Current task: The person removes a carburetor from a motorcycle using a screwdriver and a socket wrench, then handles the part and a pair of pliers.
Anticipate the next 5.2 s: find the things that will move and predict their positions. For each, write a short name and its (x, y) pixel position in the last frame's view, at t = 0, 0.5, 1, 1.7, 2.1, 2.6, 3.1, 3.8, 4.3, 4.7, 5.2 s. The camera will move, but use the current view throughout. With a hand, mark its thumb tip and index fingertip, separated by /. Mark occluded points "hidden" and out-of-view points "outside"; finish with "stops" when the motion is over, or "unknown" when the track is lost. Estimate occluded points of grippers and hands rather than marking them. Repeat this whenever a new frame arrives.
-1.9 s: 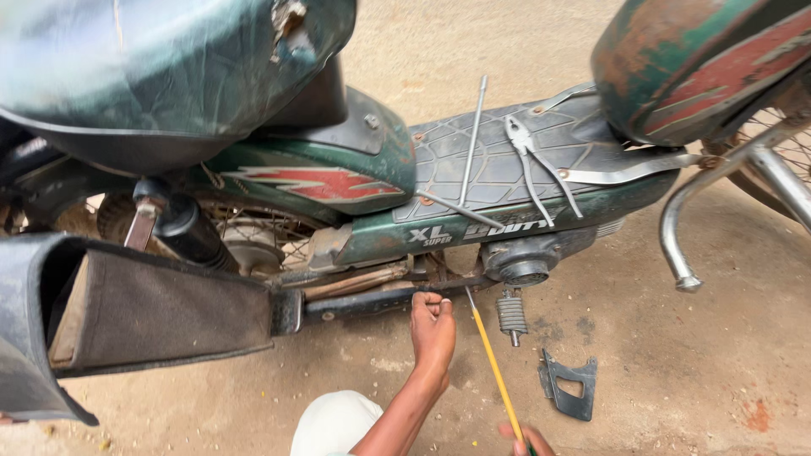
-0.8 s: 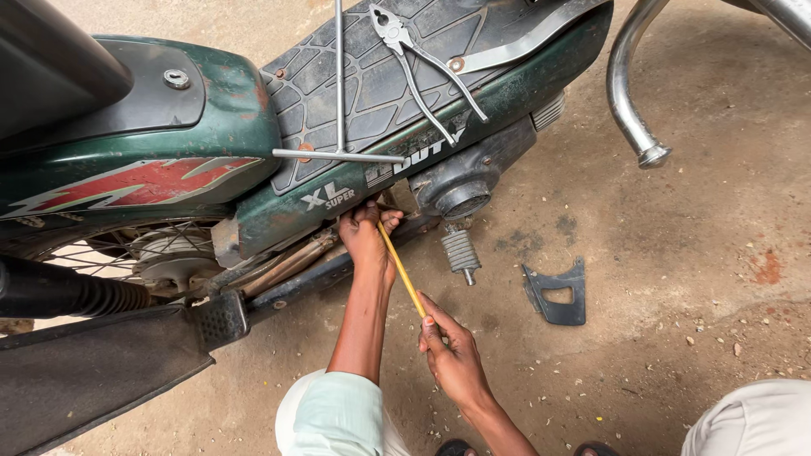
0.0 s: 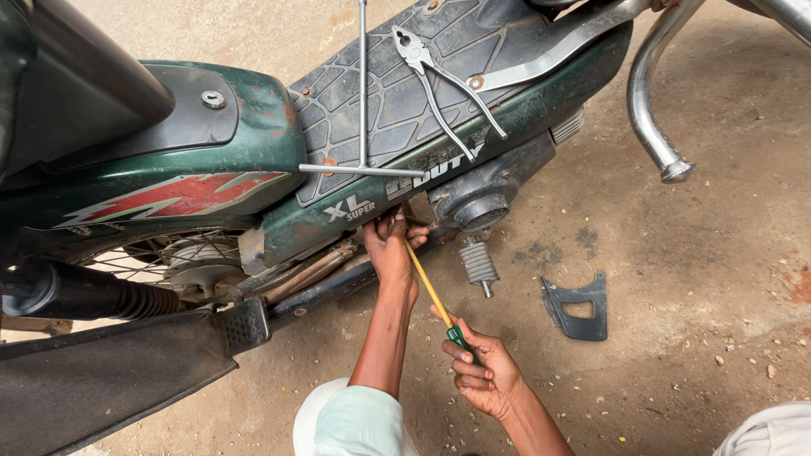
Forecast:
screwdriver with yellow shaft and green handle: (438, 304) (427, 300) (422, 311) (428, 310) stops
left hand: (397, 216)/(386, 207) (398, 217)/(387, 214) (408, 220)/(391, 218) (413, 230)/(390, 221) (392, 233)/(387, 236) (409, 226)/(387, 219) (395, 223)/(387, 216) (394, 222)/(387, 218) (403, 221)/(384, 218) (408, 219)/(392, 222) (408, 226)/(394, 227)
right hand: (465, 321)/(436, 308) (449, 322)/(427, 308) (446, 328)/(420, 342) (447, 329)/(433, 346) (451, 328)/(433, 344) (457, 326)/(427, 352) (457, 328)/(431, 355) (451, 331)/(434, 350) (455, 326)/(432, 346) (459, 327)/(434, 347) (460, 326)/(434, 354)

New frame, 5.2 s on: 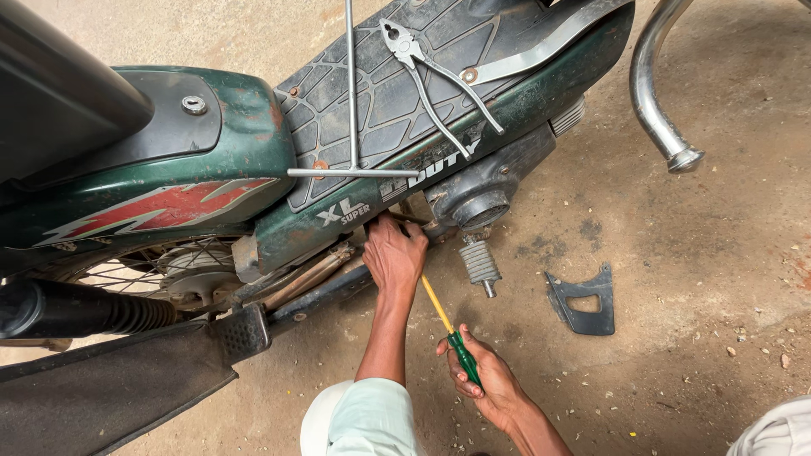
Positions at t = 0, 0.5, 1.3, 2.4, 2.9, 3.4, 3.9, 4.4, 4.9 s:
left hand: (410, 225)/(396, 226) (399, 224)/(392, 221) (397, 224)/(394, 222) (397, 226)/(395, 223) (401, 220)/(385, 217) (396, 218)/(386, 218) (388, 216)/(383, 211) (388, 216)/(386, 211) (377, 210)/(378, 202)
right hand: (467, 326)/(441, 355) (465, 323)/(437, 352) (461, 327)/(433, 355) (458, 330)/(433, 358) (465, 324)/(444, 344) (458, 327)/(442, 347) (463, 325)/(450, 342) stops

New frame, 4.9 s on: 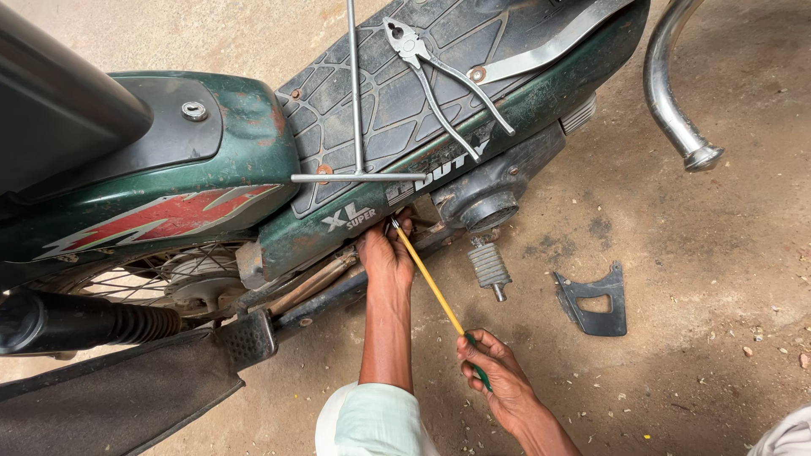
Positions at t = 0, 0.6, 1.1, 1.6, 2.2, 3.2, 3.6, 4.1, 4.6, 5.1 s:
screwdriver with yellow shaft and green handle: (446, 308) (442, 311) (447, 312) (444, 313) (470, 322) (501, 351) stops
left hand: (380, 213)/(381, 205) (381, 211)/(381, 204) (380, 213)/(378, 204) (382, 209)/(381, 203) (387, 214)/(380, 205) (387, 244)/(379, 234) (334, 244)/(338, 192) (336, 229)/(343, 190) (329, 246)/(330, 192) (324, 245)/(328, 191)
right hand: (467, 335)/(456, 352) (471, 332)/(450, 355) (473, 332)/(453, 352) (473, 337)/(449, 355) (492, 352)/(478, 368) (458, 322)/(451, 306) (384, 229)/(385, 224) (367, 227)/(370, 212) (367, 227)/(374, 211) (378, 257)/(386, 248)

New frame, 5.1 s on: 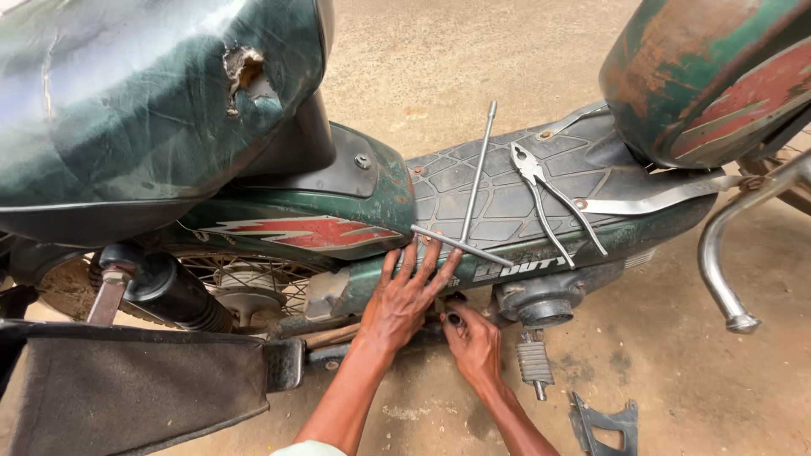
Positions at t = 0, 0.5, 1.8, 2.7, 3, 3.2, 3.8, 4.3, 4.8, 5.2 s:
black rubber elbow hose: (455, 320) (465, 343) (562, 393) (564, 394) (560, 381) (557, 378) (560, 376) (575, 399) (572, 414) (584, 407)
left hand: (418, 289)/(456, 247) (424, 300)/(445, 251) (564, 421)/(538, 372) (560, 404)/(535, 367) (564, 413)/(538, 364) (571, 420)/(552, 380) (568, 416)/(550, 374) (596, 448)/(584, 385) outside/(600, 399) outside/(604, 398)
right hand: (446, 315)/(453, 309) (476, 356)/(467, 354) (588, 405)/(573, 373) (594, 404)/(599, 390) (602, 398)/(609, 390) (601, 387)/(620, 367) (589, 409)/(599, 350) (597, 412)/(591, 381) (589, 443)/(561, 376) (592, 418)/(583, 378)

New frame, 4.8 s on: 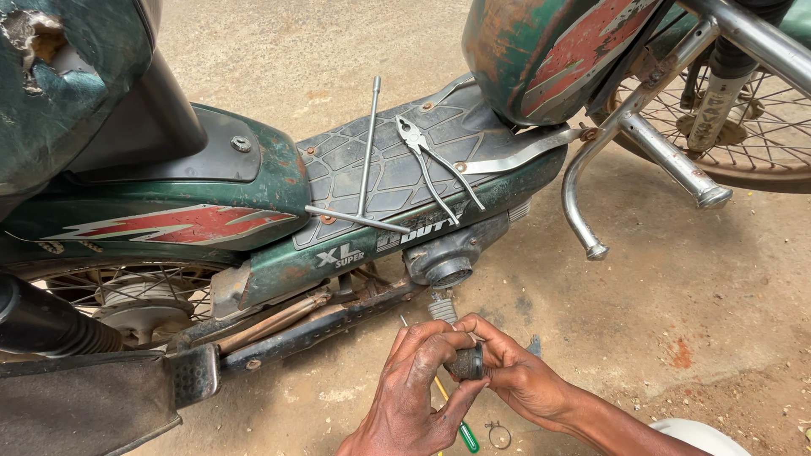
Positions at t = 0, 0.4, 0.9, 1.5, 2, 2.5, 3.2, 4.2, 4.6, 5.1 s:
metal T-handle socket wrench: (369, 149) (369, 149) (369, 149) (369, 149) (369, 149) (369, 149) (376, 161) (430, 312) (430, 307) (419, 308)
black rubber elbow hose: (465, 362) (472, 354) (468, 341) (485, 193) (447, 129) (449, 131) stops
left hand: (482, 389)/(468, 340) (483, 390)/(468, 338) (460, 369)/(438, 337) (416, 338)/(401, 295) (366, 309)/(354, 297) (344, 288)/(333, 279) (383, 197)/(378, 143) (417, 289)/(410, 274) (416, 276)/(409, 268) (504, 357)/(500, 339)
right hand: (475, 384)/(452, 330) (474, 361)/(468, 327) (477, 350)/(475, 323) (496, 213)/(501, 193) (479, 168)/(457, 146) (480, 423)/(476, 415) (406, 398)/(405, 402) (444, 365)/(433, 349) (440, 352)/(426, 337) (418, 358)/(416, 335)

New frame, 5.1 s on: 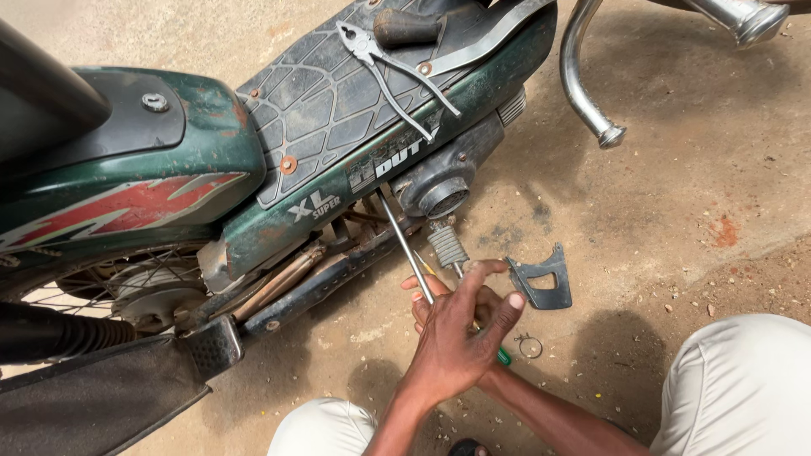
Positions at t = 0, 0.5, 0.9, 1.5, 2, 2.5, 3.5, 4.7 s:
metal T-handle socket wrench: (409, 253) (390, 264) (403, 263) (411, 275) (406, 274) (406, 282) (410, 274) (415, 271)
left hand: (500, 292)/(494, 273) (456, 303)/(456, 311) (385, 261)/(396, 262) (409, 246)/(425, 244) (403, 238)/(421, 243) (400, 235)/(417, 243) (407, 237)/(424, 243) (400, 226)/(427, 231)
right hand: (419, 305)/(417, 281) (416, 327)/(418, 318) (457, 322)/(428, 274) (445, 299)/(414, 317) (452, 306)/(453, 296) (462, 335)/(456, 294) (449, 344)/(443, 315) (459, 331)/(459, 292)

